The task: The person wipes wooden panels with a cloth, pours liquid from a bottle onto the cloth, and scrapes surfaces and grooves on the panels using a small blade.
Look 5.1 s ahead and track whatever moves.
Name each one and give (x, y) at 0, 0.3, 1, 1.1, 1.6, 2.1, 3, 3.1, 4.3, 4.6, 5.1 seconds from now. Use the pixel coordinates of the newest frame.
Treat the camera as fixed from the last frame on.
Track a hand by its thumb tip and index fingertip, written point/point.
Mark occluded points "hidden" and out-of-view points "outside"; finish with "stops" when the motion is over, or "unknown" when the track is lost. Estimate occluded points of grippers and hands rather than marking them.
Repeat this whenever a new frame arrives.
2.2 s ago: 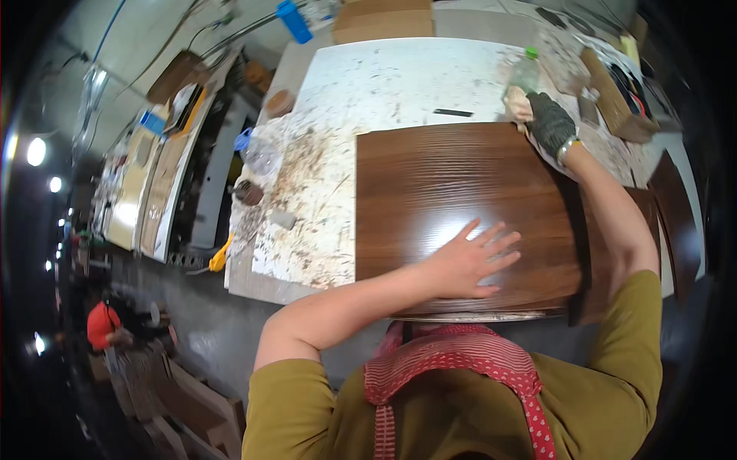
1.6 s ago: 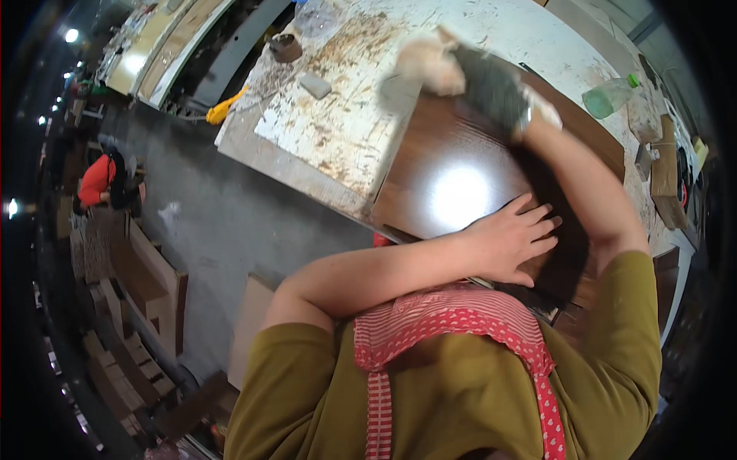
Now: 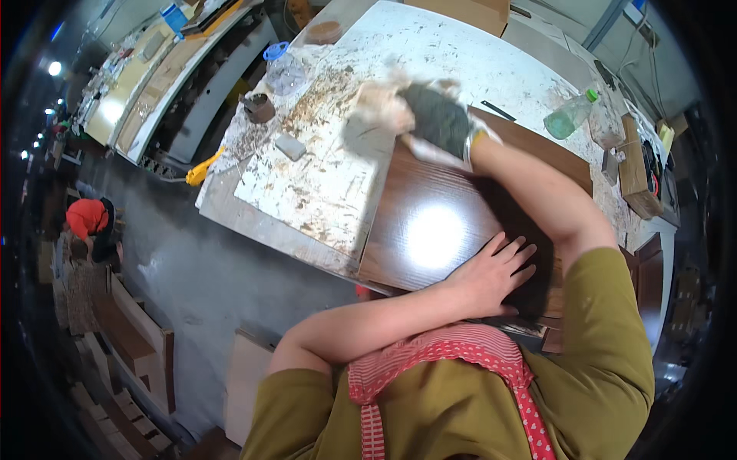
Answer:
stained white cloth: (386, 109) (389, 115) (668, 228) (673, 271) (586, 344) (576, 224) (560, 147) (555, 155) (581, 150) (624, 217) (605, 174)
brown wooden panel with chevron grooves: (466, 213) (466, 213) (486, 217) (539, 144) (467, 137) (436, 195) (443, 220) (443, 221) (446, 219) (453, 223) (456, 221)
left hand: (511, 309)/(531, 265) (504, 315)/(528, 262) (493, 284)/(524, 270) (594, 152)/(600, 123) (544, 66)/(532, 59) (516, 118)/(498, 114) (518, 127)/(505, 126) (519, 126)/(506, 126) (550, 152)/(535, 150) (543, 149)/(527, 148) (552, 152)/(534, 152)
right hand: (421, 133)/(406, 117) (411, 126)/(408, 101) (667, 242)/(679, 219) (672, 281)/(688, 271) (597, 347)/(602, 334) (561, 266)/(566, 239) (588, 166)/(592, 154) (582, 166)/(591, 153) (579, 171)/(589, 158) (611, 224)/(605, 211) (602, 182)/(603, 169)

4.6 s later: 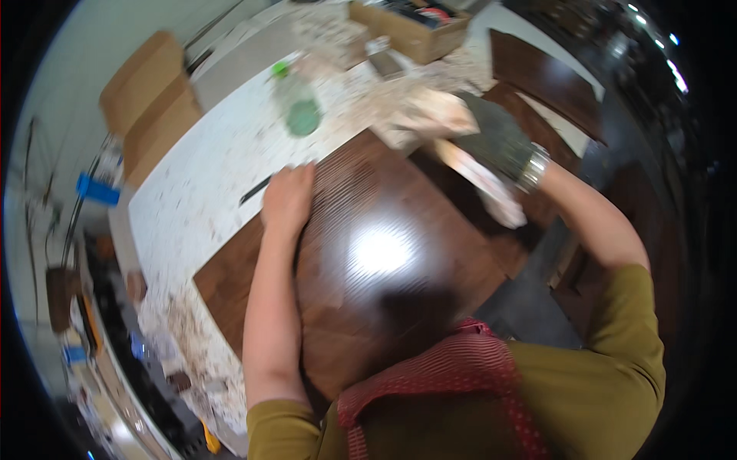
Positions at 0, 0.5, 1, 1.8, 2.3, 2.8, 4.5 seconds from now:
stained white cloth: (438, 124) (376, 107) (390, 183) (419, 265) (409, 318) (375, 376) (226, 284)
brown wooden panel with chevron grooves: (351, 264) (347, 266) (349, 271) (328, 281) (334, 281) (343, 269) (327, 296)
left hand: (311, 168)/(304, 180) (317, 162)/(311, 178) (308, 161)/(301, 178) (348, 211)/(335, 181) (349, 209)/(340, 179) (348, 202)/(338, 173) (392, 345)/(362, 308)
right hand: (432, 157)/(414, 147) (381, 120)/(370, 103) (425, 219)/(407, 187) (433, 305)/(410, 282) (430, 351)/(399, 337) (405, 388)/(374, 380) (226, 239)/(216, 255)

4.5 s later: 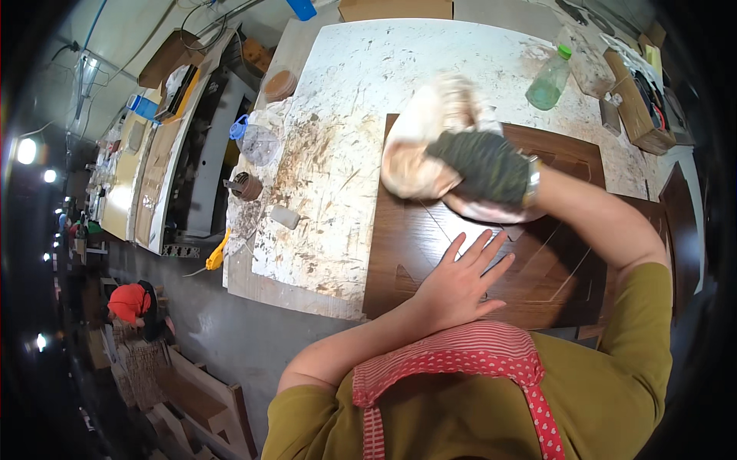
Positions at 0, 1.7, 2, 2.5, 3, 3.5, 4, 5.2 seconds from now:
stained white cloth: (426, 144) (384, 154) (496, 150) (495, 153) (495, 148) (439, 188) (377, 155) (592, 218)
left hand: (496, 303)/(507, 255) (488, 296)/(501, 267) (407, 233)/(392, 213) (404, 226)/(385, 216) (403, 221)/(387, 213) (380, 257)/(361, 229) (390, 274)/(369, 238) (558, 179)/(558, 175)
right hand: (463, 115)/(442, 117) (397, 161)/(386, 155) (497, 143)/(494, 115) (502, 155)/(516, 125) (503, 154)/(517, 126) (467, 220)/(452, 182) (403, 136)/(390, 133) (603, 215)/(611, 187)

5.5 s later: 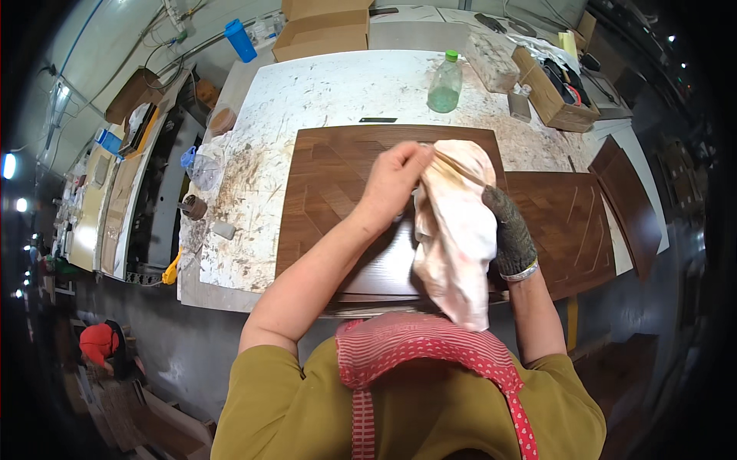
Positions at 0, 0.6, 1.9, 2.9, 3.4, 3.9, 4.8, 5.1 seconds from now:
stained white cloth: (456, 224) (433, 167) (438, 183) (468, 200) (481, 193) (458, 197) (502, 205) (508, 216)
plastic bottle with green cap: (444, 84) (444, 84) (444, 84) (442, 86) (431, 149) (407, 166) (448, 109) (435, 88)
left hand: (431, 150)/(436, 160) (476, 88)/(467, 102) (435, 113)/(465, 135) (440, 84)/(429, 74) (419, 157)/(445, 146) (399, 176)/(419, 166) (448, 111)/(443, 95) (436, 88)/(425, 76)
right hand: (489, 194)/(470, 185) (460, 218)/(457, 180) (472, 200)/(480, 176) (480, 218)/(471, 205) (491, 206)/(483, 184) (472, 202)/(472, 181) (509, 212)/(517, 192) (513, 229)/(521, 211)

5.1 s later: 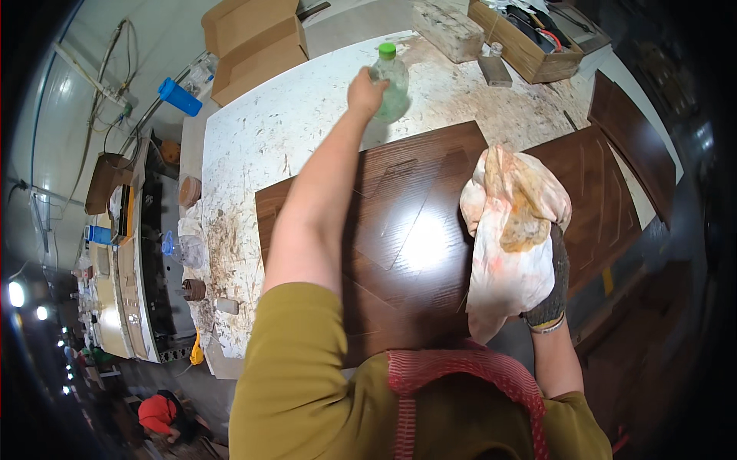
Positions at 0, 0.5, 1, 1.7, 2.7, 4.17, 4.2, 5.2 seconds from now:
stained white cloth: (511, 230) (489, 108) (312, 133) (264, 204) (446, 154) stops
left hand: (390, 84)/(374, 74) (257, 242)/(246, 229) (303, 278)/(272, 251) (306, 282)/(278, 256) (266, 211)/(261, 197) (298, 187)/(287, 190) (297, 188)/(286, 190) (307, 194)/(289, 188)
right hand: (520, 248)/(526, 216) (517, 126)/(506, 103) (325, 146)/(316, 135) (276, 228)/(273, 220) (455, 150)/(466, 128) (456, 155)/(467, 133) stops

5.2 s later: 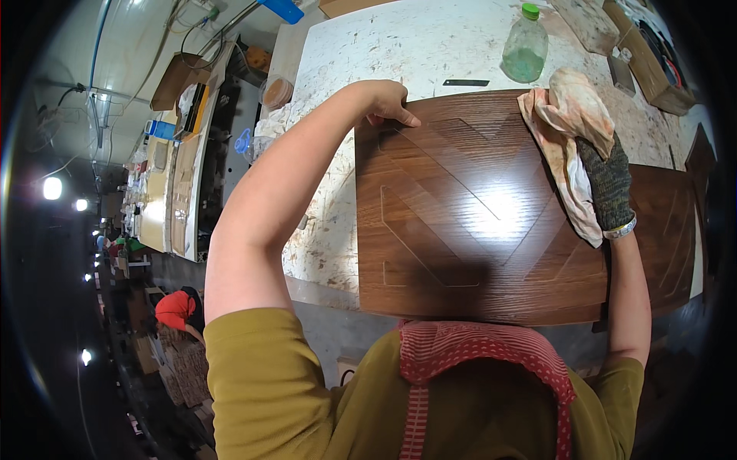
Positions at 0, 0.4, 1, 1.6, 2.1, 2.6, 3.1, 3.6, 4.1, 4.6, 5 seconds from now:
stained white cloth: (568, 136) (569, 136) (568, 138) (526, 117) (470, 204) (466, 224) (550, 144) (545, 147) stops
left hand: (419, 125)/(397, 113) (424, 127)/(400, 115) (422, 121)/(400, 113) (387, 99)/(385, 106) (388, 92)/(392, 109) (387, 98)/(387, 108) (387, 178)/(363, 142) (374, 172)/(362, 147) (383, 172)/(367, 153) (379, 172)/(357, 157) (385, 174)/(368, 140)
right hand: (578, 142)/(593, 123) (579, 141)/(593, 124) (580, 143)/(592, 125) (529, 120)/(525, 101) (485, 227)/(486, 202) (483, 225)/(488, 218) (559, 150)/(568, 131) (554, 156)/(563, 132) stops

